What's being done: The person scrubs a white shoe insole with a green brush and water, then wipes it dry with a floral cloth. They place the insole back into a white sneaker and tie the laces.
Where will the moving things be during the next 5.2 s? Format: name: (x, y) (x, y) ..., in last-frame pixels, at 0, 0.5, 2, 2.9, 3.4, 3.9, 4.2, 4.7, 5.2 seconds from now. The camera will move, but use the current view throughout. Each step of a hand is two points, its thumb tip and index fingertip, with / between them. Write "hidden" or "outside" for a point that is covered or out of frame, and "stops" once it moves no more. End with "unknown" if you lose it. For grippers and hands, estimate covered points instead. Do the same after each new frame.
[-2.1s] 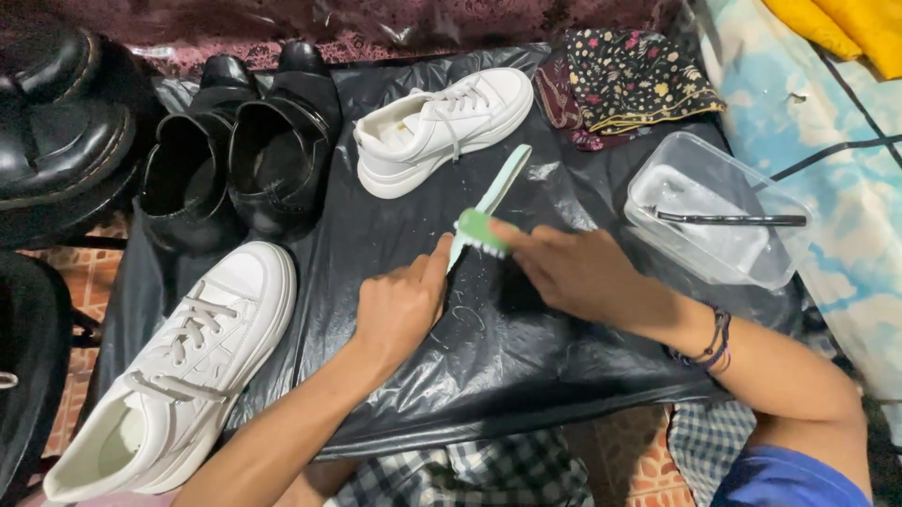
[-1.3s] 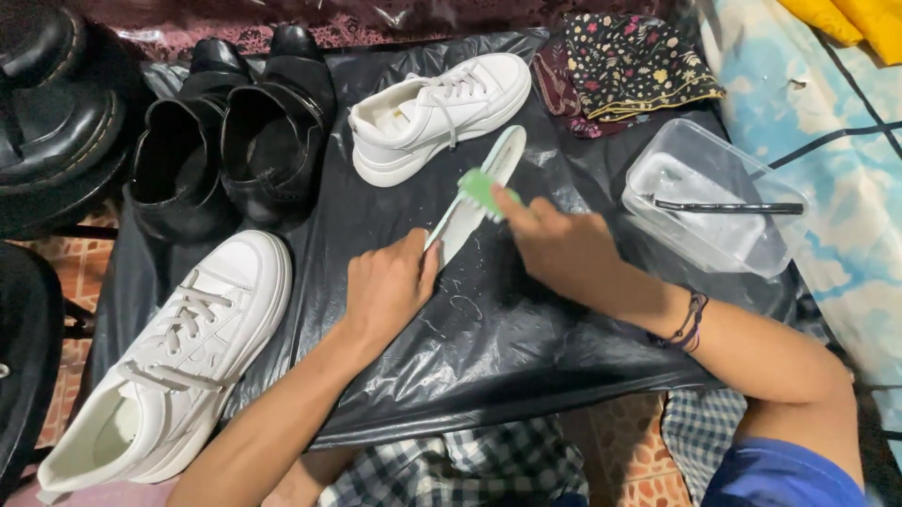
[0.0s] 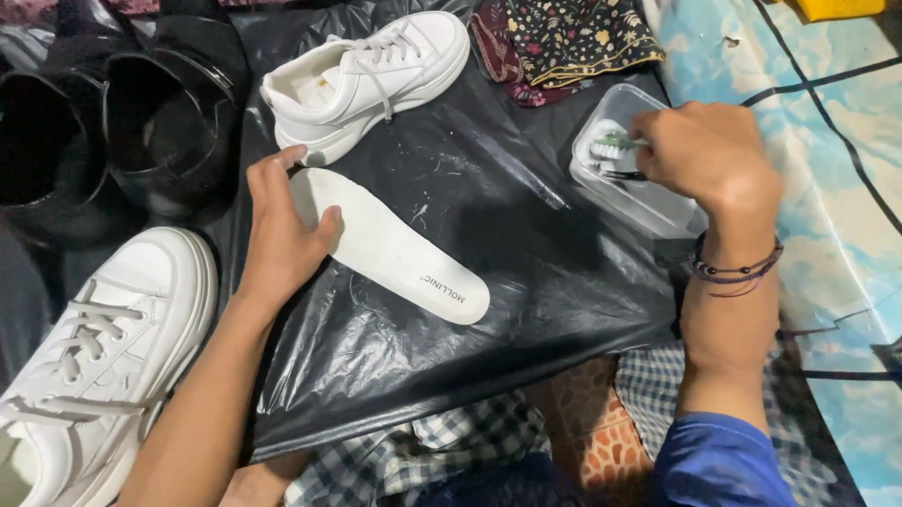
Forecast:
white insole with mint underside: (389, 246) (393, 248) (368, 235) (346, 274) (349, 284) (366, 273) stops
green scrub brush: (619, 145) (612, 136) (705, 140) (567, 138) (386, 223) (398, 239) (392, 254) (397, 197) (401, 187)
left hand: (330, 210)/(298, 154) (316, 195)/(298, 164) (326, 199)/(318, 165) (348, 254)/(322, 215) (350, 244)/(335, 236) (374, 296)/(344, 241) (374, 301)/(343, 242) (374, 309)/(343, 239) (375, 310)/(344, 215)
right hand: (659, 157)/(649, 137) (613, 144)/(602, 132) (761, 116)/(759, 101) (621, 139)/(627, 125) (427, 256)/(422, 249) (443, 269)/(421, 249) (444, 266)/(430, 248) (441, 233)/(417, 212) (438, 240)/(416, 218)

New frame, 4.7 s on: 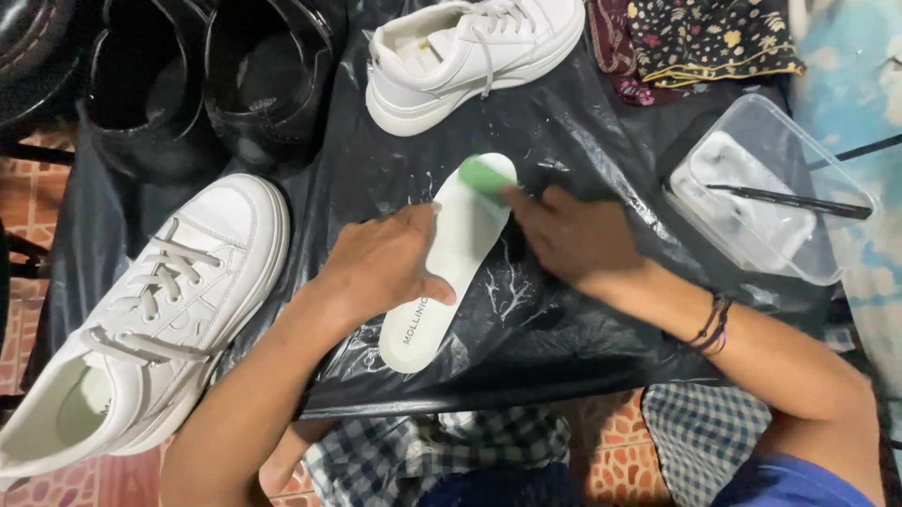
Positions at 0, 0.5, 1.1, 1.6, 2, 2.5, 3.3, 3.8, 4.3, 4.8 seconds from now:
green scrub brush: (488, 182) (492, 171) (507, 176) (507, 208) (492, 223) (515, 181) (493, 185) (470, 229) (461, 245) (482, 192)
left hand: (447, 297)/(424, 216) (449, 298)/(432, 192) (457, 290)/(432, 202) (459, 293)/(445, 206) (458, 296)/(443, 208) (459, 293)/(444, 205) (465, 295)/(428, 183) (468, 292)/(433, 182) stops
right hand: (527, 229)/(505, 201) (520, 235)/(500, 207) (536, 238)/(516, 203) (546, 261)/(519, 229) (543, 255)/(517, 229) (545, 241)/(525, 206) (527, 251)/(504, 214) (520, 261)/(489, 235) (518, 263)/(489, 232) (522, 228)/(515, 210)

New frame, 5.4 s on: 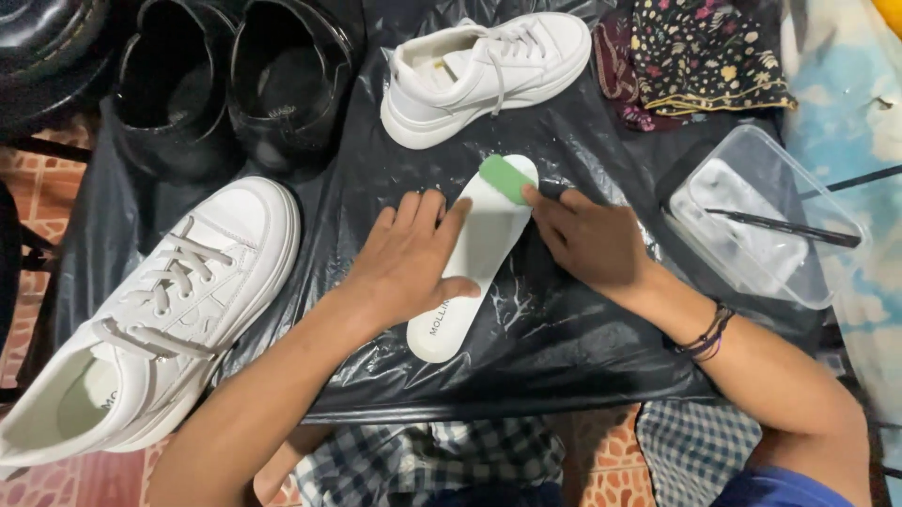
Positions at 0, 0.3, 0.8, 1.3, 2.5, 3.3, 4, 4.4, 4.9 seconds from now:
white insole with mint underside: (475, 256) (482, 249) (484, 240) (482, 234) (480, 233) (487, 231) stops
green scrub brush: (509, 180) (526, 164) (485, 260) (470, 259) (474, 297) (531, 220) (525, 192) (517, 207) (636, 155)
left hand: (479, 294)/(457, 205) (446, 362)/(464, 255) (433, 350)/(462, 212) (435, 357)/(466, 204) (438, 359)/(457, 218) (444, 357)/(460, 220) (442, 356)/(461, 219) (443, 357)/(462, 220) (450, 352)/(465, 219)
right hand: (538, 206)/(540, 200) (556, 195)/(540, 179) (531, 276)/(513, 255) (513, 288)/(487, 265) (540, 312)/(511, 284) (568, 280)/(549, 250) (548, 249)/(533, 220) (544, 247)/(546, 241) (648, 210)/(660, 168)

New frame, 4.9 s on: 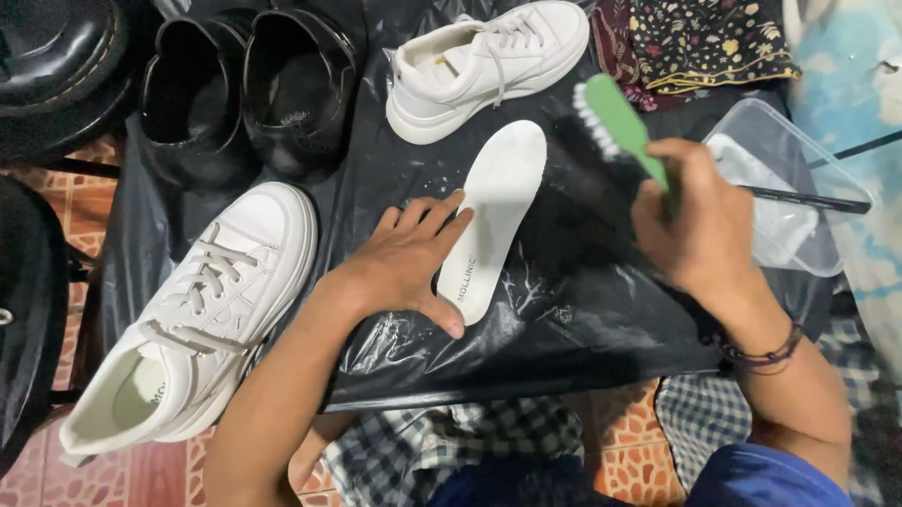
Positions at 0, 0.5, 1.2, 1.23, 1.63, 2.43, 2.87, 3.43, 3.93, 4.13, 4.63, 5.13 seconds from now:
white insole with mint underside: (490, 223) (492, 228) (501, 225) (501, 227) (493, 232) (500, 216) (505, 218) (505, 225) (496, 254) (491, 259) (477, 282) (477, 316)
green scrub brush: (630, 137) (766, 216) (806, 221) stops
black floral cloth: (709, 45) (709, 45) (709, 45) (709, 45) (709, 45) (757, 8) (742, 15) (652, 84) (606, 134) (600, 148) (590, 235) (574, 234)
left hand: (460, 341)/(467, 212) (486, 249)/(468, 203) (498, 248)/(471, 203) (498, 249)/(471, 203) (487, 245)/(462, 206) (504, 233)/(481, 175) (510, 242)/(484, 171) (513, 286)/(496, 174) (507, 313)/(479, 193) (503, 320)/(471, 211) (510, 311)/(467, 186) (510, 324)/(506, 183)
right hand: (644, 189)/(652, 147) (804, 249)/(823, 239) (586, 116)/(595, 108) (593, 103)/(600, 94) (640, 23)/(654, 8) outside outside (508, 159)/(511, 110) (518, 176)/(504, 134) (514, 208)/(499, 168) (485, 267)/(489, 188) (480, 255)/(491, 227)

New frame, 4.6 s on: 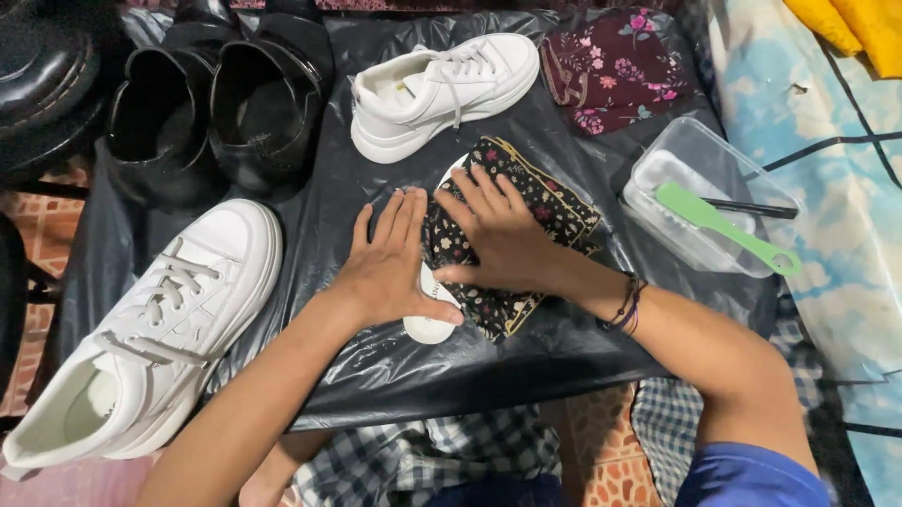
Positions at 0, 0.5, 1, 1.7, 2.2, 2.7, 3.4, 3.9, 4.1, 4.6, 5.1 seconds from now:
white insole with mint underside: (431, 289) (429, 319) (446, 277) (462, 140) (461, 157) (469, 153) (473, 136) (431, 224) (439, 189) (424, 115) (444, 141)
black floral cloth: (521, 232) (508, 232) (492, 235) (492, 246) (496, 226) (500, 224) (449, 238) (476, 172) (527, 200) (489, 258) (471, 246)
left hand: (464, 315)/(420, 198) (462, 326)/(451, 191) (467, 300)/(441, 210) (472, 278)/(481, 254) (452, 263)/(441, 264) (468, 302)/(440, 285) (462, 315)/(458, 251) (398, 286)/(398, 259) (379, 261)/(376, 245) (347, 209)/(340, 195) (355, 206)/(353, 192)
right hand: (438, 274)/(440, 199) (433, 262)/(445, 237) (450, 217)/(446, 163) (454, 193)/(436, 162) (460, 200)/(459, 169) (464, 215)/(470, 185) (422, 179)/(427, 166) (569, 110)/(557, 105) (560, 136)/(554, 147) (451, 274)/(457, 233) (463, 230)/(463, 199)

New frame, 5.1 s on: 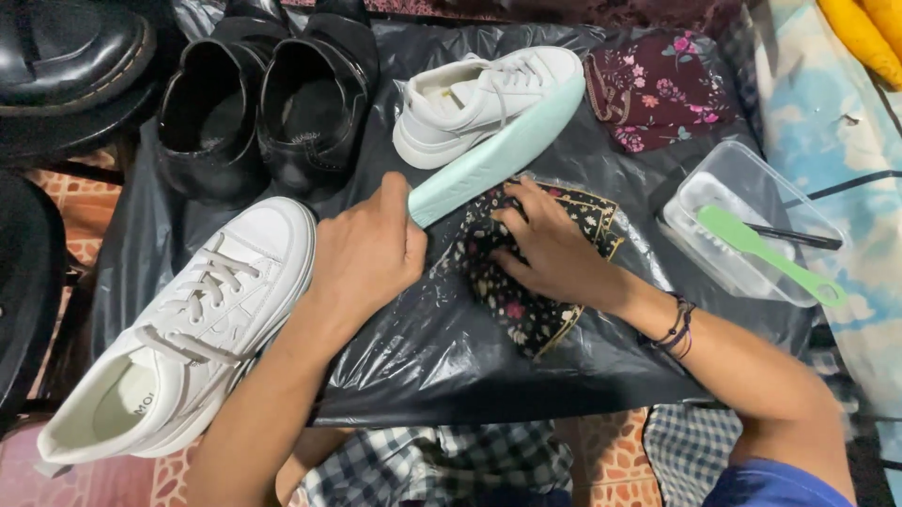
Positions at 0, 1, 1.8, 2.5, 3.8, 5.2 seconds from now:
white insole with mint underside: (493, 159) (466, 113) (470, 112) (466, 121) (545, 206) (522, 236)
black floral cloth: (533, 270) (506, 212) (475, 282) (532, 186) (515, 272) (521, 315)
left hand: (400, 218)/(399, 203) (389, 195)/(384, 178) (393, 193)/(387, 176) (400, 193)/(392, 178) (444, 279)/(447, 266) (449, 324)/(467, 211)
right hand: (499, 246)/(502, 216) (440, 222)/(444, 178) (464, 325)/(431, 329) (513, 150)/(514, 132) (490, 274)/(485, 231) (486, 307)/(462, 278)

